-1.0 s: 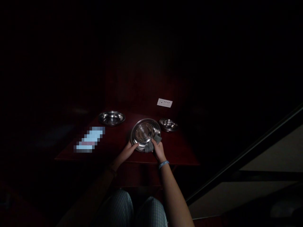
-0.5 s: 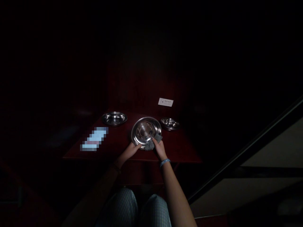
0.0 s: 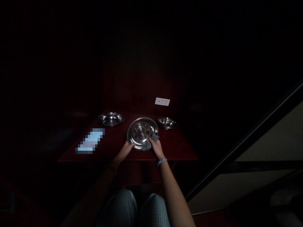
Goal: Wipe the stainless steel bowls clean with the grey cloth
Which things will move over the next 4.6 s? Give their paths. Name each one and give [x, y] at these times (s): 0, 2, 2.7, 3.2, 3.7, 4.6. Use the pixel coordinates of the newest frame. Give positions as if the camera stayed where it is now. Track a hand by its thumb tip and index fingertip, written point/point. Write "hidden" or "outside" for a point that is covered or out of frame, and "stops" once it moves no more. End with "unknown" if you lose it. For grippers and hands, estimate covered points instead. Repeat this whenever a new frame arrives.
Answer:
left hand: [136, 142]/[135, 134] [135, 137]/[133, 131] [140, 142]/[136, 132] [136, 141]/[133, 130] [138, 141]/[131, 130] [142, 142]/[134, 131]

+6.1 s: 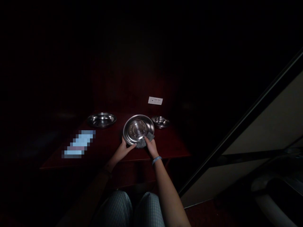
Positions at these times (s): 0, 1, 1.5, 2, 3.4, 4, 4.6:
left hand: [136, 142]/[128, 130] [126, 138]/[126, 133] [135, 143]/[128, 132] [133, 141]/[125, 132] [133, 141]/[127, 133] unknown

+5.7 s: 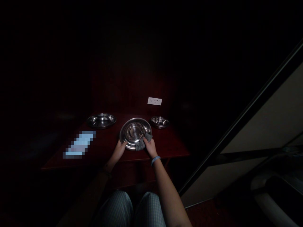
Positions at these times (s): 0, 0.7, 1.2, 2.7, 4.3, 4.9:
left hand: [127, 139]/[125, 131] [131, 140]/[124, 131] [129, 141]/[125, 130] [134, 141]/[128, 131] [128, 139]/[126, 130] [132, 142]/[129, 133]

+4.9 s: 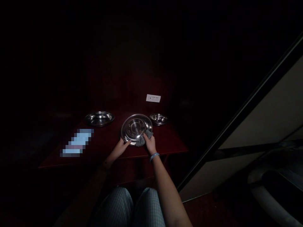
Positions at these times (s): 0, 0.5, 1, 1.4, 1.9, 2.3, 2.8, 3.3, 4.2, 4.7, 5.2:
round stainless steel bowl: [137, 129] [136, 130] [136, 130] [137, 129] [136, 130] [137, 130] [136, 129] [137, 129] [136, 130] [137, 131] [138, 118]
grey cloth: [144, 137] [144, 138] [144, 138] [145, 137] [145, 138] [145, 138] [144, 138] [144, 137] [144, 139] [145, 139] [142, 129]
left hand: [130, 139]/[128, 130] [127, 137]/[127, 130] [129, 136]/[126, 129] [131, 139]/[127, 129] [129, 138]/[128, 131] [129, 137]/[128, 132] [131, 140]/[128, 132] [130, 139]/[128, 132] [130, 139]/[127, 131] [130, 139]/[126, 131] [133, 127]/[130, 121]
right hand: [143, 133]/[142, 131] [143, 133]/[142, 132] [143, 133]/[143, 131] [144, 133]/[143, 131] [144, 133]/[143, 131] [144, 133]/[143, 131] [144, 133]/[143, 131] [144, 133]/[143, 131] [144, 133]/[143, 131] [144, 133]/[143, 132] [143, 123]/[141, 124]

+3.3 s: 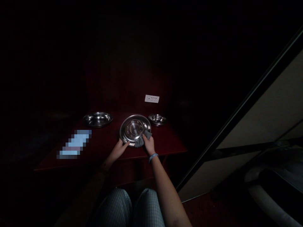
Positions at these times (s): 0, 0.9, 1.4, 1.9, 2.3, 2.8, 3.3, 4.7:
round stainless steel bowl: [135, 130] [135, 130] [136, 132] [136, 119] [135, 116] [139, 118] [141, 119] [142, 121]
grey cloth: [143, 138] [143, 140] [144, 139] [141, 130] [139, 127] [142, 126] [144, 127] [149, 127]
left hand: [129, 140]/[127, 133] [129, 140]/[126, 132] [128, 140]/[124, 132] [131, 127]/[129, 121] [131, 124]/[128, 119] [134, 125]/[134, 120] [135, 126]/[135, 123] [137, 128]/[138, 125]
right hand: [142, 134]/[142, 132] [142, 134]/[141, 132] [143, 134]/[142, 133] [142, 124]/[139, 124] [140, 125]/[138, 124] [137, 126]/[140, 124] [143, 124]/[144, 122] [148, 124]/[150, 123]

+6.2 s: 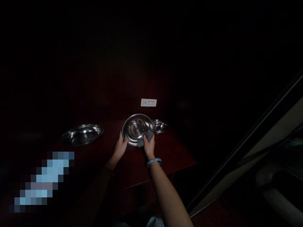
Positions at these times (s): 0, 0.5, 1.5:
round stainless steel bowl: [138, 130] [136, 129] [132, 132]
left hand: [129, 137]/[125, 127] [125, 135]/[125, 128] [121, 136]/[124, 139]

